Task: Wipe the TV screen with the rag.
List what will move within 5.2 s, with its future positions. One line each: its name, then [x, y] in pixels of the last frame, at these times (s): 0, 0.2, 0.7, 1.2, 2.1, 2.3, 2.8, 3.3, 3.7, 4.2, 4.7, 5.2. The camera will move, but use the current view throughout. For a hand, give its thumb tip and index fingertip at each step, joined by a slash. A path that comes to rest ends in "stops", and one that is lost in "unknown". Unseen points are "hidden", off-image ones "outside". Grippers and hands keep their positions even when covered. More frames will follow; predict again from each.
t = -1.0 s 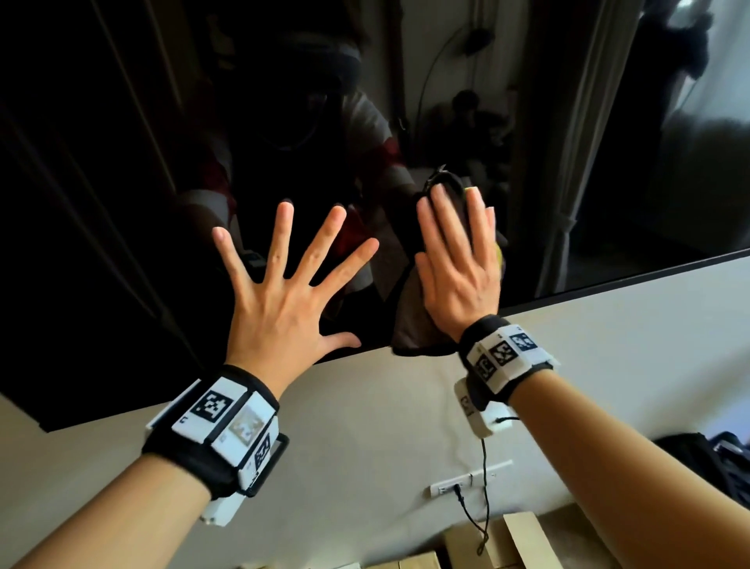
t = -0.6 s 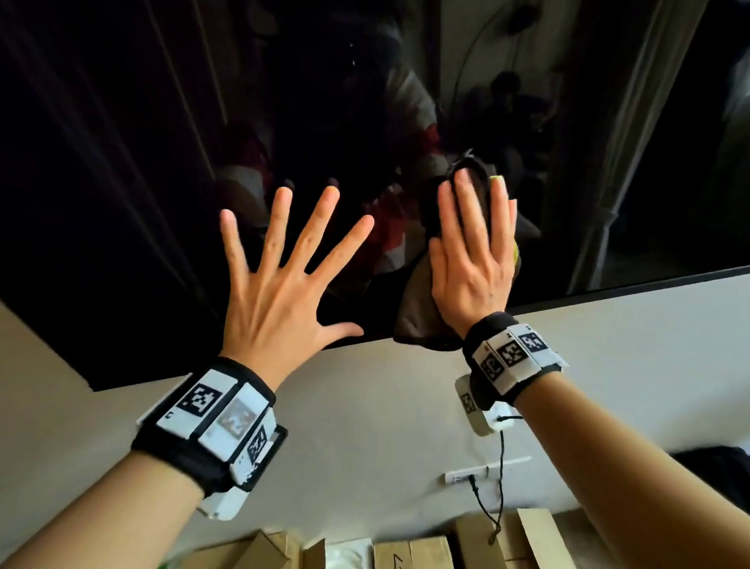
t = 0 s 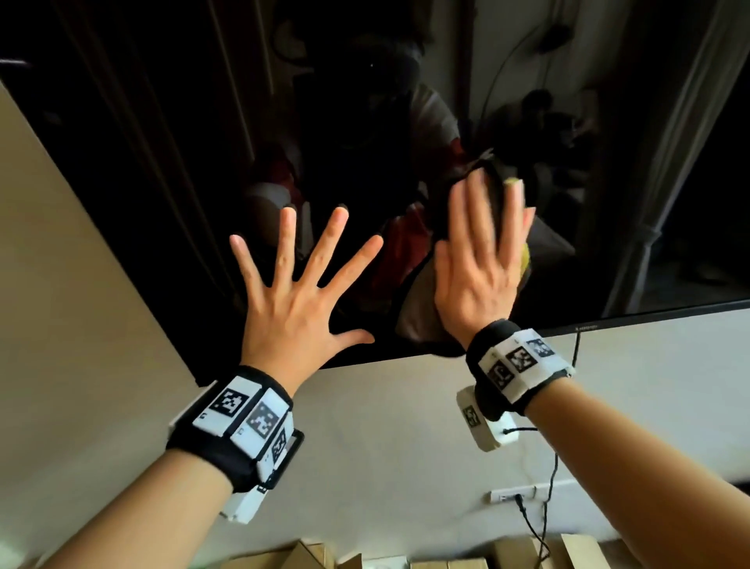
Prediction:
dark gray and yellow rag: [464, 263] [462, 263] [394, 243] [344, 330] [256, 334] [240, 335] [259, 363] [312, 358] [367, 345] [414, 345] [482, 319] [542, 309]
left hand: [371, 334]/[368, 236] [365, 337]/[358, 234] [308, 338]/[284, 242] [260, 358]/[214, 257] [183, 362]/[152, 323] [191, 369]/[164, 331] [203, 372]/[194, 346] [209, 383]/[193, 360] [242, 380]/[192, 383] [247, 383]/[200, 386] [364, 361]/[318, 367] [423, 349]/[379, 356]
right hand: [451, 235]/[467, 188] [437, 237]/[438, 192] [372, 234]/[372, 189] [315, 311]/[283, 283] [226, 312]/[179, 284] [218, 331]/[168, 305] [242, 362]/[186, 347] [293, 356]/[243, 342] [343, 347]/[299, 329] [381, 342]/[336, 333] [437, 326]/[396, 310] [493, 338]/[463, 302]

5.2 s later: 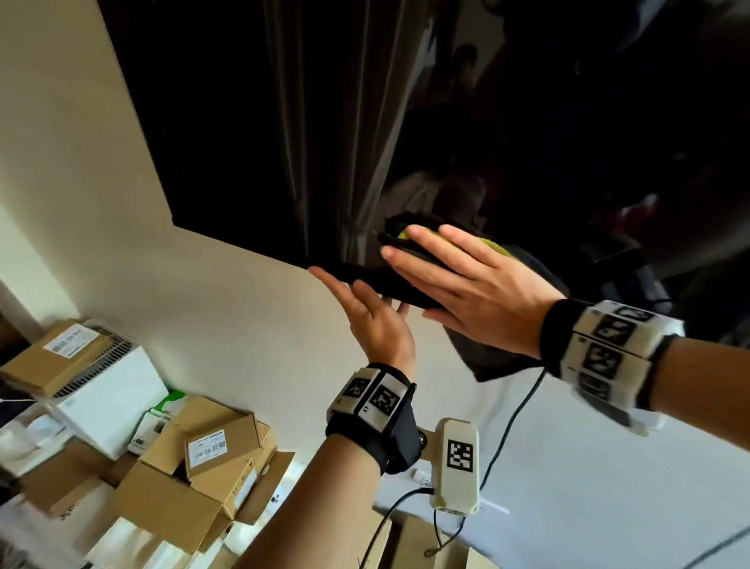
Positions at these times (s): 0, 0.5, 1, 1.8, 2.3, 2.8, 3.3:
dark gray and yellow rag: [483, 293] [517, 305] [590, 332] outside outside outside outside
left hand: [351, 277]/[310, 264] [363, 282]/[323, 273] [426, 300]/[380, 286] [617, 360]/[561, 339] [665, 378]/[597, 362] [730, 398]/[656, 378] outside/[698, 382]
right hand: [425, 301]/[398, 244] [456, 311]/[432, 258] [524, 334]/[506, 284] [728, 393]/[729, 343] outside outside outside

